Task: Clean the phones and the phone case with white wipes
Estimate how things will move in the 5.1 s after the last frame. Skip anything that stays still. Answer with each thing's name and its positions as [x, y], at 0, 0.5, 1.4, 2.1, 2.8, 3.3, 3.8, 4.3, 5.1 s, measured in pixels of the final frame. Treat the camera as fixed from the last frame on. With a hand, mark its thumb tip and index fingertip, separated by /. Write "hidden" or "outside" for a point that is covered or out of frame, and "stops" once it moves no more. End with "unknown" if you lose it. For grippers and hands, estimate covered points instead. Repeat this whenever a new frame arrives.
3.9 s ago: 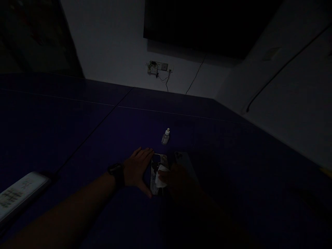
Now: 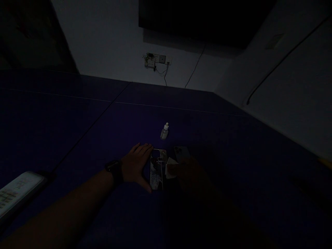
white wipe: [171, 168] [168, 173] [167, 172] [170, 169] [167, 169] [170, 170] [164, 173] [167, 168] [162, 180]
right hand: [174, 175]/[166, 172] [172, 179]/[165, 177] [172, 178]/[165, 174] [175, 176]/[167, 173] [175, 177]/[165, 173] [174, 175]/[166, 174] [173, 180]/[162, 177] [174, 177]/[164, 172] [169, 188]/[157, 185]

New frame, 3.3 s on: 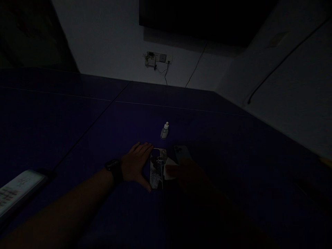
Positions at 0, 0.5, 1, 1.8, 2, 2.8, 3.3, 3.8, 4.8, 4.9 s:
white wipe: [170, 169] [164, 172] [167, 167] [162, 179] [155, 184] [163, 179] [158, 180] [156, 183] [167, 176] [170, 178]
right hand: [174, 175]/[166, 173] [173, 179]/[162, 176] [174, 176]/[164, 172] [168, 187]/[157, 184] [161, 193]/[149, 190] [164, 187]/[156, 185] [164, 190]/[152, 186] [162, 190]/[152, 188] [172, 185]/[163, 182] [174, 186]/[166, 183]

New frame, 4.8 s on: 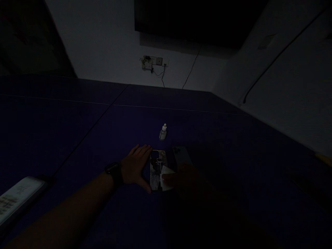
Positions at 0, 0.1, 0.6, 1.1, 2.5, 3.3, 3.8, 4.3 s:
white wipe: [167, 178] [170, 180] [169, 182] [166, 180] [167, 175] [173, 172] [170, 170] [166, 172]
right hand: [172, 186]/[163, 183] [174, 188]/[166, 184] [175, 190]/[166, 184] [176, 189]/[165, 185] [175, 189]/[163, 182] [177, 182]/[168, 179] [174, 181]/[164, 175] [173, 182]/[163, 176]

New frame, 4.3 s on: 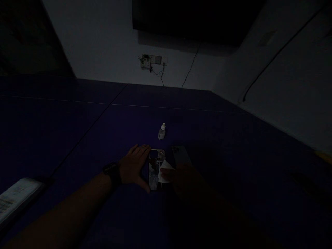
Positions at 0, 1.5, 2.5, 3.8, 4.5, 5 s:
white wipe: [165, 172] [157, 161] [155, 168] [158, 175] [158, 175] [166, 183]
right hand: [172, 181]/[162, 175] [160, 173]/[150, 165] [160, 179]/[150, 176] [162, 187]/[153, 186] [165, 189]/[154, 186] [173, 191]/[164, 191]

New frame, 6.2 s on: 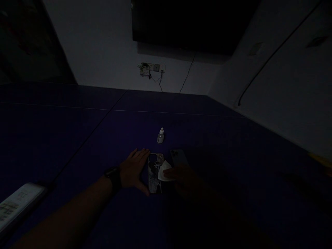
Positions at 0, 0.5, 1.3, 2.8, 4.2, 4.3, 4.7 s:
white wipe: [165, 172] [164, 171] [165, 181] [158, 154] [158, 161] [157, 157] [158, 169]
patterned phone case: [156, 173] [156, 172] [155, 176] [155, 179] [154, 181] [155, 180] [155, 184]
left hand: [150, 195]/[152, 152] [149, 197]/[152, 150] [154, 213]/[149, 149] [153, 218]/[156, 150] [151, 219]/[157, 151] [152, 219]/[159, 152] [150, 219]/[155, 151]
right hand: [176, 184]/[164, 177] [168, 197]/[162, 178] [163, 195]/[157, 186] [168, 162]/[151, 154] [168, 172]/[150, 166] [167, 166]/[150, 158] [167, 183]/[151, 174]

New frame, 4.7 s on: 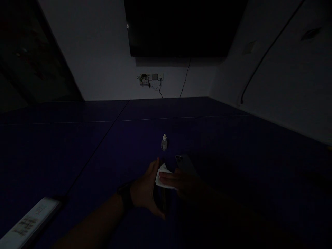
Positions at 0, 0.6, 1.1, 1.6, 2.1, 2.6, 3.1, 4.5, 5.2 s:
white wipe: [164, 176] [163, 164] [164, 182] [164, 181] [166, 161] [164, 197] [165, 172] [161, 161] [161, 190]
patterned phone case: [162, 192] [161, 188] [161, 197] [162, 197] [161, 187] [159, 178] [161, 189] [161, 187] [161, 206]
right hand: [175, 190]/[158, 182] [175, 175]/[156, 167] [172, 195]/[158, 188] [172, 191]/[158, 186] [170, 168]/[156, 159] [174, 216]/[159, 208] [173, 184]/[159, 176] [170, 172]/[155, 161] [166, 206]/[153, 197]

